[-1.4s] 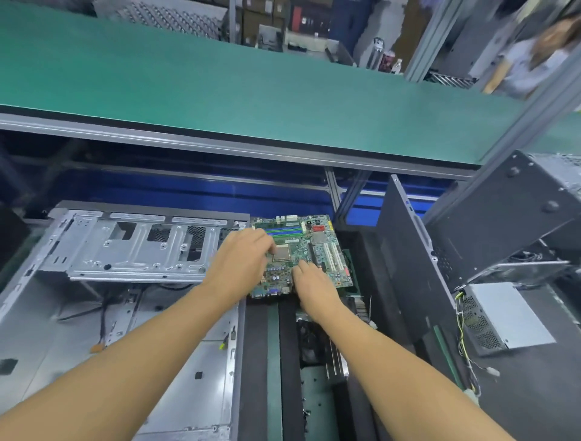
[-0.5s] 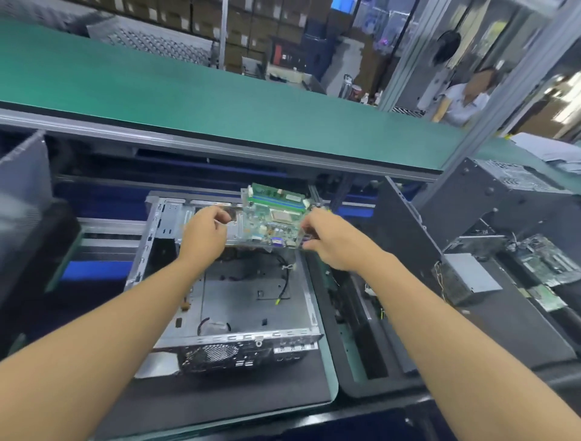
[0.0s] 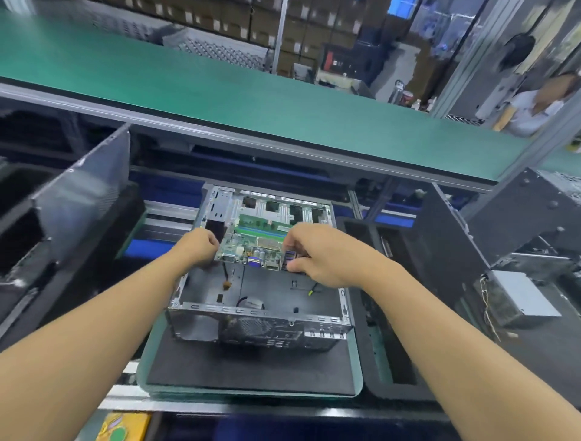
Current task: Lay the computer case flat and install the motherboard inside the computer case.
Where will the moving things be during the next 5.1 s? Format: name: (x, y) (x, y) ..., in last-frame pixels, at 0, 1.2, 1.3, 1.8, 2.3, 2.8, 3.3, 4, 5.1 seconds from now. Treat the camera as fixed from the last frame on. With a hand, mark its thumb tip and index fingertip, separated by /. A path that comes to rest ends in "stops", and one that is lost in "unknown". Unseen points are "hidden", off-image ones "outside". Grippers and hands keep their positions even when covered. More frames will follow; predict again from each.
green motherboard: (263, 244) (252, 264) (247, 266) (269, 263) (275, 270) (253, 269) (261, 271) (270, 278) (273, 280)
left hand: (207, 250)/(216, 257) (234, 316)/(232, 323) (232, 310)/(224, 318) (230, 308)/(221, 315) (223, 307)/(219, 312) (228, 314)/(216, 319) (216, 306)/(213, 313) (223, 308)/(214, 306) (230, 276)/(230, 279)
right hand: (286, 262)/(286, 248) (270, 276)/(268, 264) (266, 276)/(265, 264) (279, 256)/(278, 250) (283, 261)/(281, 252) (274, 281)/(272, 270) (277, 295)/(278, 285) (278, 311)/(278, 296) (269, 311)/(261, 304)

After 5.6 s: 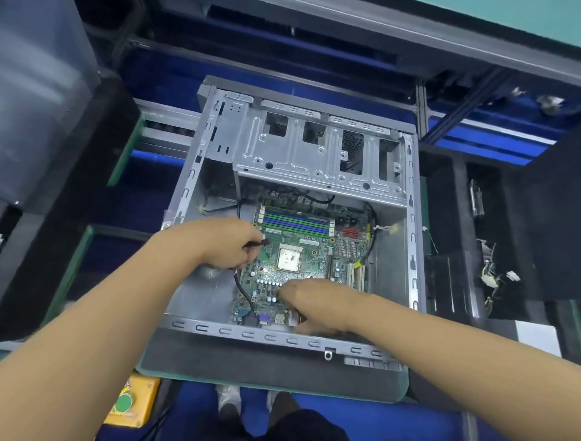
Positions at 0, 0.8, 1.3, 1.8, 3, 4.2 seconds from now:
green motherboard: (300, 264) (306, 271) (305, 272) (306, 270) (305, 271) (304, 276)
black cable with white label: (239, 277) (236, 276) (238, 277) (237, 278) (259, 273) (263, 278)
left hand: (241, 249)/(247, 260) (245, 251)/(249, 263) (251, 252)/(255, 262) (242, 248)/(235, 254) (257, 246)/(245, 248) (274, 246)/(272, 254)
right hand: (291, 329)/(290, 303) (314, 306)/(290, 316) (322, 309)/(299, 317) (318, 315)/(298, 314) (315, 324)/(296, 320) (329, 313)/(298, 321)

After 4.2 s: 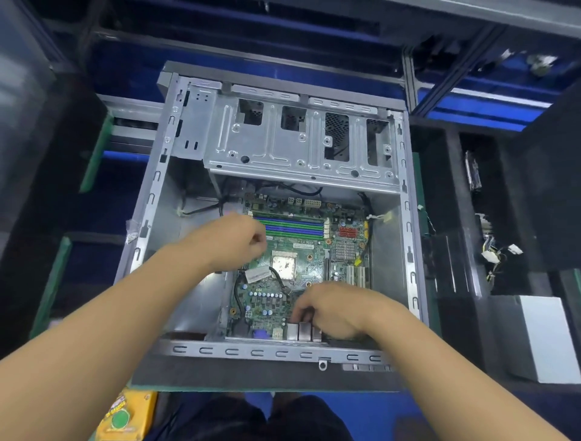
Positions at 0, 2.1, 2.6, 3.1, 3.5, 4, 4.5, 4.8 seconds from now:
black cable with orange connector: (221, 209) (221, 209) (219, 223) (222, 229) (244, 209) (272, 224) (271, 246) (279, 238)
black cable with white label: (250, 275) (250, 275) (250, 275) (250, 275) (250, 275) (255, 280) (217, 289) (215, 299)
black cable with yellow connector: (366, 247) (367, 237) (368, 232) stops
right hand: (325, 308)/(293, 319) (352, 252)/(365, 226) (321, 250)/(323, 231) (324, 246)/(311, 242) (250, 246)/(258, 242) (314, 234)/(306, 231) (328, 265)/(328, 261) (325, 257)/(330, 260)

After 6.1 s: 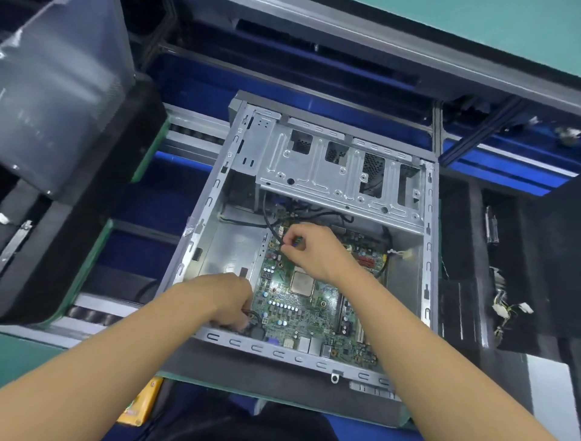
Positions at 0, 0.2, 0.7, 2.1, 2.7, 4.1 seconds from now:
black cable with orange connector: (271, 227) (267, 232) (267, 229) (249, 224) (265, 223) (271, 239)
black cable with white label: (250, 316) (250, 313) (253, 314) (279, 304) (279, 292) (279, 292)
left hand: (237, 323)/(241, 317) (241, 315)/(241, 316) (248, 307)/(240, 316) (246, 237)/(239, 244) (272, 233)/(261, 238) (322, 263)/(324, 269)
right hand: (281, 247)/(285, 249) (280, 252)/(280, 251) (278, 244)/(276, 239) (277, 289)/(268, 288) (259, 252)/(270, 254) (459, 279)/(436, 268)

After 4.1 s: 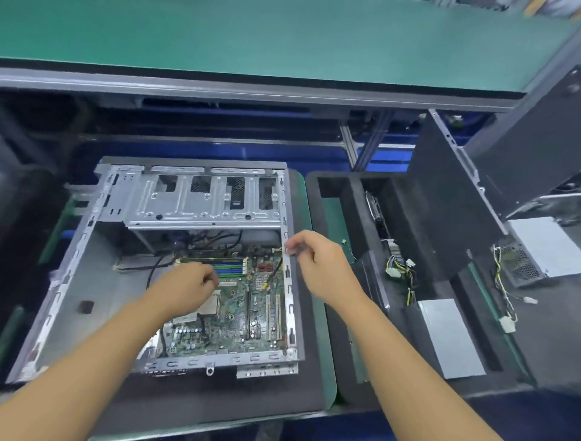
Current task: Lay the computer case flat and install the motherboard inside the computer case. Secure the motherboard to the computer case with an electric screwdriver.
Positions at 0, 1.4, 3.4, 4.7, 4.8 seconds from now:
black electric screwdriver: hidden outside outside (414, 146) (415, 145)
left hand: (210, 279)/(217, 284) outside unknown
right hand: (311, 253)/(288, 250) outside outside (381, 163)/(399, 156) unknown

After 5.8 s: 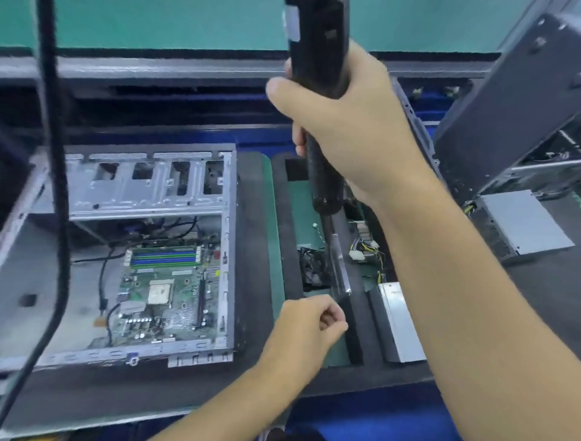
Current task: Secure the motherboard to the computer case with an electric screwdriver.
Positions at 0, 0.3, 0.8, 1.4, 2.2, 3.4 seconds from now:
black electric screwdriver: (323, 100) outside outside outside outside (36, 205)
small screw: hidden (183, 251) (93, 277) (98, 282) (86, 288) hidden
left hand: (341, 323)/(342, 329) (186, 261)/(179, 254) (93, 295)/(99, 281) (96, 296)/(107, 279) (98, 295)/(85, 289) (75, 304)/(96, 295)
right hand: (271, 79)/(288, 81) outside outside outside outside (9, 209)/(17, 206)

